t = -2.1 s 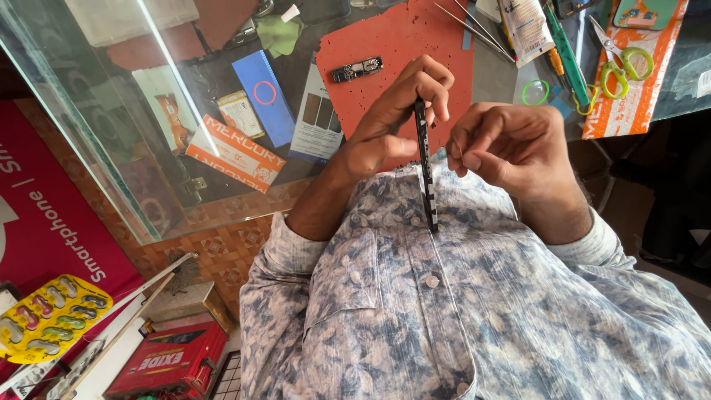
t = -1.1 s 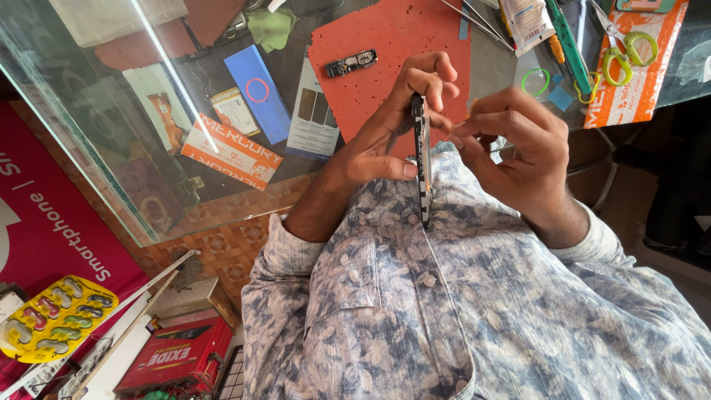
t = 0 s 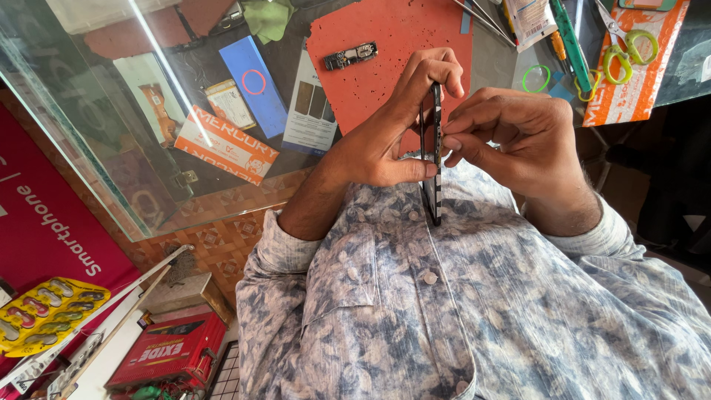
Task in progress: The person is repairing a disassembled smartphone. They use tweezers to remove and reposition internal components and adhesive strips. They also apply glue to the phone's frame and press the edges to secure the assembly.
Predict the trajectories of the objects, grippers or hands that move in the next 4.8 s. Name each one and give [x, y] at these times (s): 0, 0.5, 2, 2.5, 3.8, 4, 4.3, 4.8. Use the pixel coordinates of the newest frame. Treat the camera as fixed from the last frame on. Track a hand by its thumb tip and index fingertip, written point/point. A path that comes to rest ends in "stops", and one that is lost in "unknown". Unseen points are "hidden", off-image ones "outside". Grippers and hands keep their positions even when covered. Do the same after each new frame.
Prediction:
disassembled smartphone frame: [433, 153] [434, 154] [440, 164] [441, 167] [446, 154] [446, 154] [455, 157] [456, 158]
left hand: [435, 175]/[449, 97] [445, 167]/[453, 96] [453, 176]/[458, 111] [458, 177]/[464, 113] [439, 159]/[461, 91] [437, 164]/[463, 92] [441, 167]/[468, 96] [443, 157]/[465, 109]
right hand: [451, 142]/[452, 131] [448, 141]/[450, 128] [460, 153]/[454, 150] [453, 155]/[455, 151] [443, 154]/[461, 152] [449, 151]/[464, 155] [493, 134]/[490, 61] [476, 153]/[479, 97]

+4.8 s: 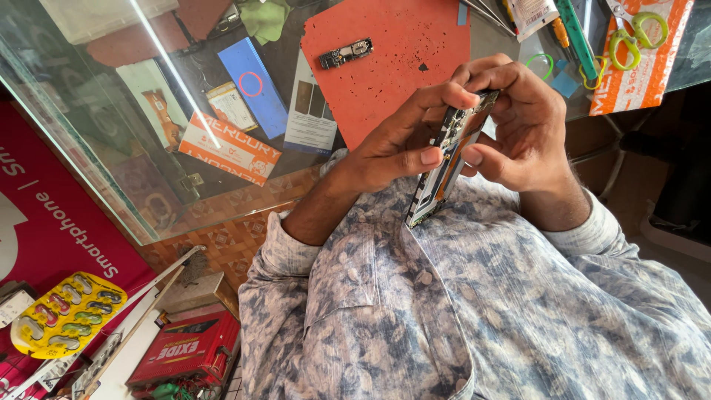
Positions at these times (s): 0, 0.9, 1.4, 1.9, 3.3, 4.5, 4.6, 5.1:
disassembled smartphone frame: [450, 157] [450, 160] [452, 161] [452, 163] [458, 166] [441, 145] [442, 145] [454, 139]
left hand: [436, 156]/[457, 105] [435, 162]/[460, 106] [441, 167]/[465, 114] [440, 167]/[464, 116] [451, 178]/[476, 127] [430, 156]/[445, 91] [431, 157]/[444, 93] [436, 139]/[447, 67]
right hand: [469, 151]/[471, 92] [457, 154]/[469, 94] [459, 161]/[474, 101] [463, 163]/[472, 106] [471, 176]/[480, 112] [435, 135]/[446, 142] [439, 130]/[446, 140] [445, 117]/[452, 123]

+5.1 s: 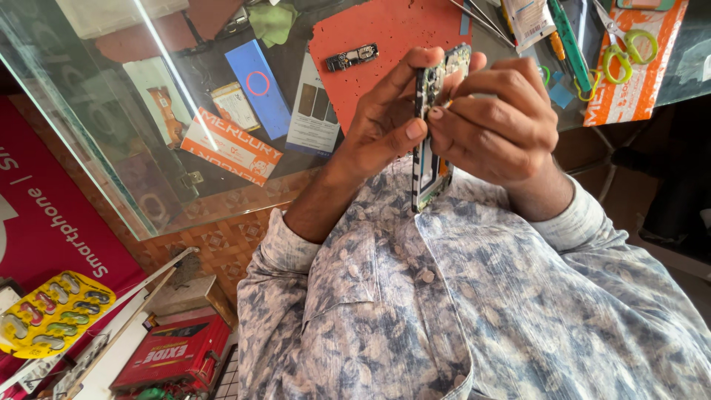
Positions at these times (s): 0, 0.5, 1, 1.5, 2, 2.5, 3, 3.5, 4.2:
disassembled smartphone frame: [435, 129] [445, 144] [440, 147] [444, 148] [445, 167] [439, 126] [436, 119] [436, 115] [445, 117]
left hand: [419, 130]/[430, 61] [428, 150]/[447, 86] [431, 153]/[450, 90] [434, 151]/[446, 87] [418, 156]/[442, 57] [434, 136]/[443, 78] [430, 125]/[450, 95] [431, 129]/[444, 95] [443, 137]/[449, 94]
right hand: [427, 106]/[432, 110] [441, 126]/[443, 139] [436, 137]/[444, 144] [447, 139]/[443, 142] [469, 129]/[468, 61] [455, 103]/[466, 63] [448, 107]/[457, 59] [457, 108]/[454, 62] [455, 117]/[471, 74]

